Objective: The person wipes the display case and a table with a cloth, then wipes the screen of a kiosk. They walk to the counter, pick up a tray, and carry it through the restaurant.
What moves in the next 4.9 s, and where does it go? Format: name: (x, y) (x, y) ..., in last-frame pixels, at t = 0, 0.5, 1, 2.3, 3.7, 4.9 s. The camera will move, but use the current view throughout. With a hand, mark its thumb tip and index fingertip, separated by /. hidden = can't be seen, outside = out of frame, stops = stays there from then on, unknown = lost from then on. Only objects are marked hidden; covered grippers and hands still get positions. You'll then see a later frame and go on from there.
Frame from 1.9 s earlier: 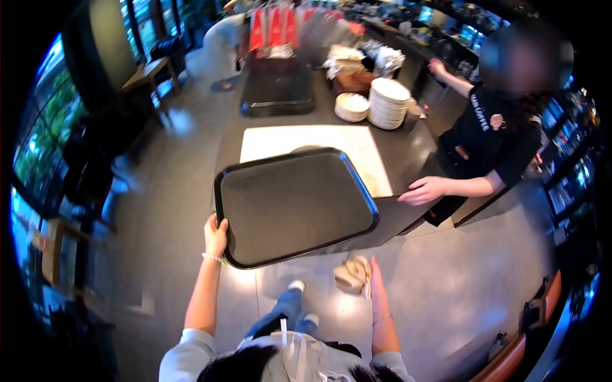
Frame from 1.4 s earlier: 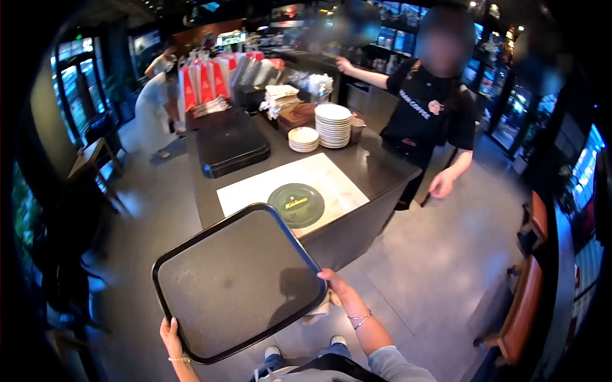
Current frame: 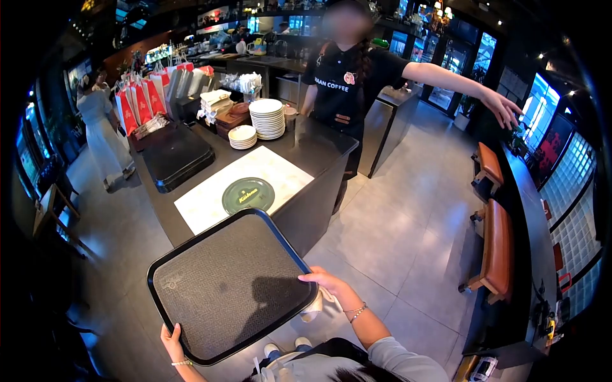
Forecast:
black rectangular serving tray: (231, 285) (233, 287) (233, 286) (331, 275) (121, 281) (91, 181)
beige cleaning cloth: (315, 306) (317, 307) (317, 307) hidden (188, 288) (90, 220)

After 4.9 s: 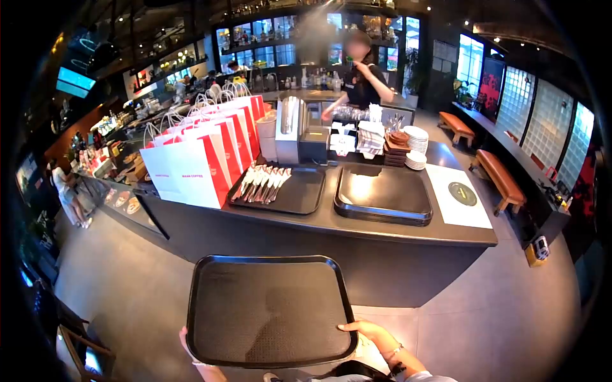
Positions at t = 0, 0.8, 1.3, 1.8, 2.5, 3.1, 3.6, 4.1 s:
black rectangular serving tray: (270, 310) (264, 316) (208, 307) (199, 306) (195, 302) (151, 305) (107, 271) (72, 265)
beige cleaning cloth: (366, 351) (355, 356) (290, 356) (266, 353) (260, 349) (211, 320) (143, 265) (89, 245)
left hand: (183, 326)/(198, 317) (186, 335)/(198, 324) (146, 320)/(158, 310) unknown
right hand: (340, 326)/(333, 320) (330, 341)/(328, 334) (266, 338)/(270, 332) (245, 332)/(251, 328) (239, 328)/(245, 325) (190, 306)/(196, 306) (131, 262)/(136, 265) (83, 249)/(85, 252)

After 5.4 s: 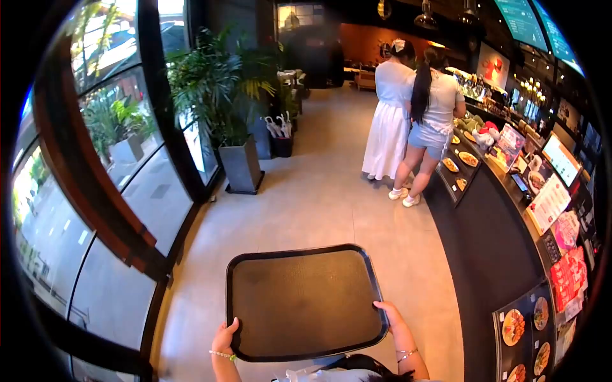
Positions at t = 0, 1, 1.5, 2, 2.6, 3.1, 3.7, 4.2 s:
black rectangular serving tray: (305, 303) (317, 116) (325, 91) (342, 81) (357, 75) (377, 73) (393, 74) (412, 77)
left hand: (236, 318)/(238, 318) (293, 113)/(294, 117) (310, 89)/(308, 92) (331, 77)/(330, 78) (345, 72)/(345, 72) (370, 70)/(368, 70) (386, 72)/(386, 72) (406, 74)/(406, 74)
right hand: (376, 302)/(370, 305) (339, 116)/(337, 121) (340, 93)/(341, 96) (353, 86)/(353, 88) (365, 77)/(365, 79) (384, 76)/(383, 78) (398, 75)/(398, 77) (416, 81)/(416, 82)

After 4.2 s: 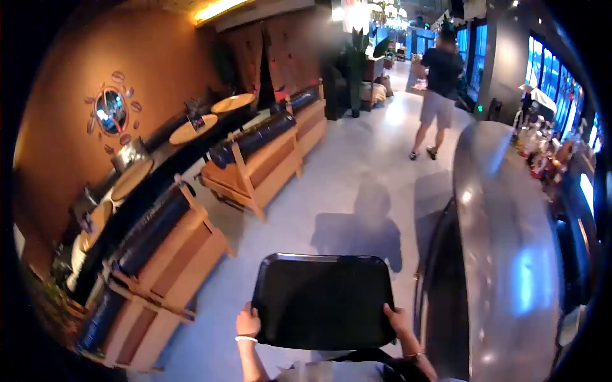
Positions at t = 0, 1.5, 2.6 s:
black rectangular serving tray: (323, 302) (351, 91) (403, 77)
left hand: (255, 310)/(251, 303) (332, 88)/(331, 89) (391, 74)/(390, 76)
right hand: (385, 306)/(386, 311) (365, 92)/(367, 97) (412, 79)/(412, 82)

